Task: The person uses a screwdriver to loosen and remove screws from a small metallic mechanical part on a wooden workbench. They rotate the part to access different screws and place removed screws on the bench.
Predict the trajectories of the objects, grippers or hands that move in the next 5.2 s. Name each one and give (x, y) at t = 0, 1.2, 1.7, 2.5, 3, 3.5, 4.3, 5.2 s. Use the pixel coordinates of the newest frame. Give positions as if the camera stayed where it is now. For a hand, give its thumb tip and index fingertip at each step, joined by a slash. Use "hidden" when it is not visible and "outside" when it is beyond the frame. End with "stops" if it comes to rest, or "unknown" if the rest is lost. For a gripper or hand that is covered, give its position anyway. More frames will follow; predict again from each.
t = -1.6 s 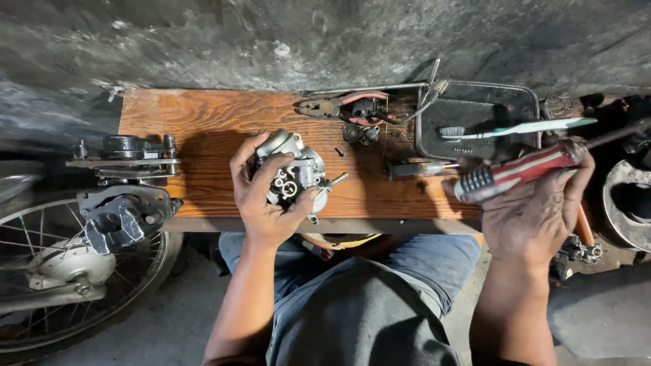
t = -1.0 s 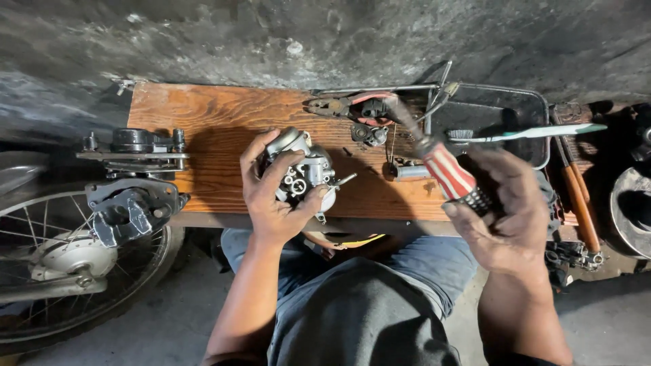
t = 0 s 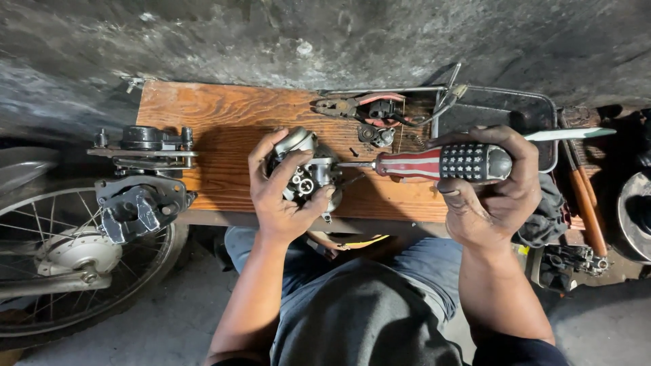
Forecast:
screwdriver with stars-and-stripes handle: (425, 164) (402, 178) (403, 178) (398, 181) (401, 175) (399, 177) (395, 180) (425, 188)
right hand: (451, 190)/(483, 137) (411, 201)/(478, 149) (402, 211)/(426, 118) (393, 210)/(430, 139) (395, 198)/(436, 135) (433, 202)/(421, 137) (406, 199)/(411, 158) (443, 213)/(470, 170)

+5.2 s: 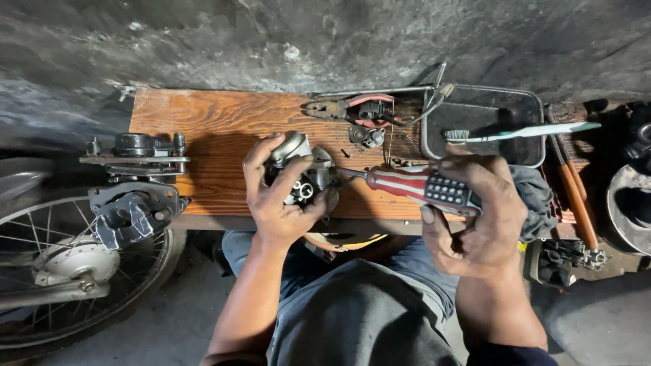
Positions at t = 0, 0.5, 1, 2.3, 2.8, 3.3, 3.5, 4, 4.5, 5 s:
screwdriver with stars-and-stripes handle: (412, 185) (428, 186) (432, 191) (509, 163) (480, 161) (475, 172) (474, 171) (472, 164) (439, 175) (467, 165)
silver metal carburetor: (302, 175) (310, 175) (318, 174) (335, 177) (350, 189) (354, 193) (355, 192) (352, 189) (354, 184) (354, 183)
left hand: (321, 180)/(309, 159) (336, 188)/(322, 165) (345, 182)/(331, 168) (350, 202)/(334, 167) (374, 225)/(374, 172) (376, 204)/(371, 180) (377, 205)/(371, 180) (376, 203)/(370, 177) stops
right hand: (430, 210)/(455, 166) (448, 213)/(482, 160) (448, 215)/(477, 170) (545, 181)/(588, 144) (525, 166)/(558, 116) (521, 177)/(548, 121) (518, 178)/(548, 119) (569, 145)/(544, 133) (589, 132)/(543, 162) (585, 157)/(524, 121)

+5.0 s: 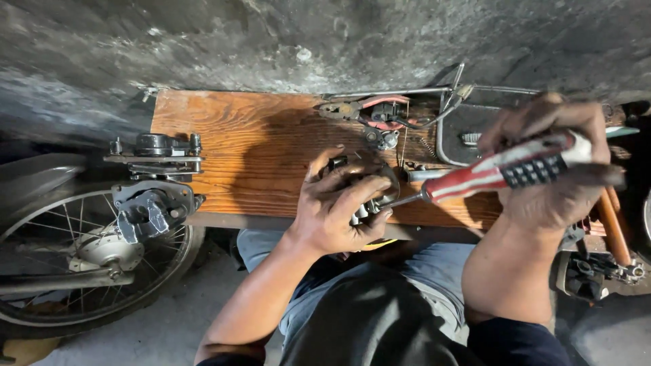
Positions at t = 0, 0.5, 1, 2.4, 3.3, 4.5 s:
screwdriver with stars-and-stripes handle: (480, 177) (477, 168) (476, 168) (475, 161) (480, 170) (474, 173)
right hand: (611, 175)/(545, 132) (574, 163)/(553, 110) (557, 179)/(563, 106) (534, 162)/(569, 98) (562, 172)/(567, 129) (598, 129)/(559, 122)

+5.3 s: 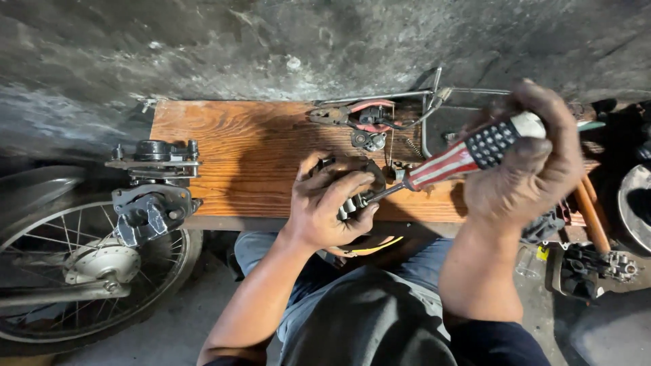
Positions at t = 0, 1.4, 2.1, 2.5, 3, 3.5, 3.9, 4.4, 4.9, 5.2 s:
right hand: (535, 147)/(524, 98) (524, 167)/(536, 107) (505, 167)/(541, 97) (502, 171)/(550, 114) (506, 173)/(554, 110) (507, 175)/(553, 101) (511, 196)/(546, 109) (514, 178)/(547, 117) (507, 169)/(548, 119) (517, 170)/(553, 108)

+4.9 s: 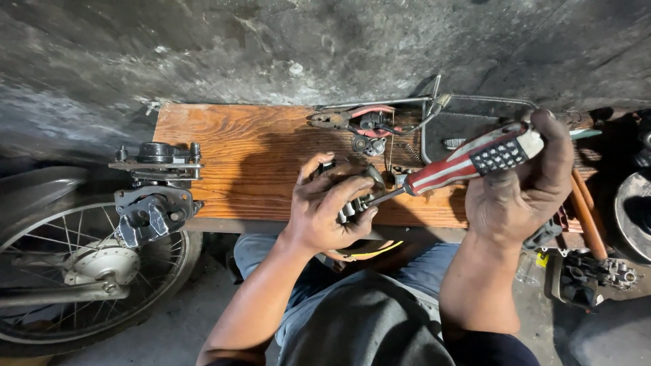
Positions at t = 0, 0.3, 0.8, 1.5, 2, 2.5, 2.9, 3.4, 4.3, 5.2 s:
screwdriver with stars-and-stripes handle: (456, 168) (456, 167) (455, 163) (457, 163) (455, 166) (458, 167) (477, 151) (487, 140) (515, 131) (456, 111)
silver metal carburetor: (349, 190) (349, 190) (349, 190) (349, 190) (349, 190) (349, 191) (350, 190) (350, 190) (341, 173) (322, 161)
left hand: (371, 205)/(365, 181) (371, 205)/(365, 180) (372, 206)/(365, 182) (372, 206)/(365, 181) (370, 206)/(363, 181) (371, 206)/(364, 181) (372, 204)/(369, 185) (373, 202)/(373, 185) (346, 175)/(344, 143) (335, 164)/(327, 138)
right hand: (504, 174)/(543, 125) (513, 175)/(549, 114) (512, 166)/(538, 112) (493, 170)/(544, 117) (501, 192)/(545, 109) (511, 179)/(542, 114) (527, 160)/(580, 100) (532, 146)/(577, 95) (572, 139)/(616, 91) (508, 108)/(544, 59)

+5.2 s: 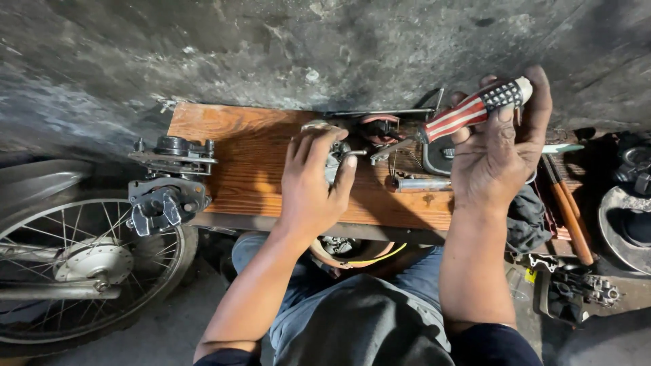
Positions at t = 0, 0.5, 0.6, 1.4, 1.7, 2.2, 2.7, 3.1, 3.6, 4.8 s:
screwdriver with stars-and-stripes handle: (460, 116) (445, 112) (442, 112) (443, 123) (442, 127) (444, 133) (442, 138) (438, 141) stops
left hand: (350, 157)/(344, 134) (353, 162)/(348, 134) (355, 164)/(350, 137) (324, 144)/(326, 131) (324, 145)/(326, 127) (324, 142)/(325, 126) (326, 142)/(328, 128) (327, 145)/(329, 134) (327, 144)/(326, 129) (325, 143)/(322, 126)
right hand: (507, 113)/(537, 74) (489, 107)/(516, 68) (485, 106)/(511, 68) (483, 120)/(504, 91) (483, 121)/(502, 97) (484, 126)/(504, 103) (481, 131)/(499, 108) (477, 133)/(496, 111) (477, 138)/(496, 116) (476, 140)/(494, 118)

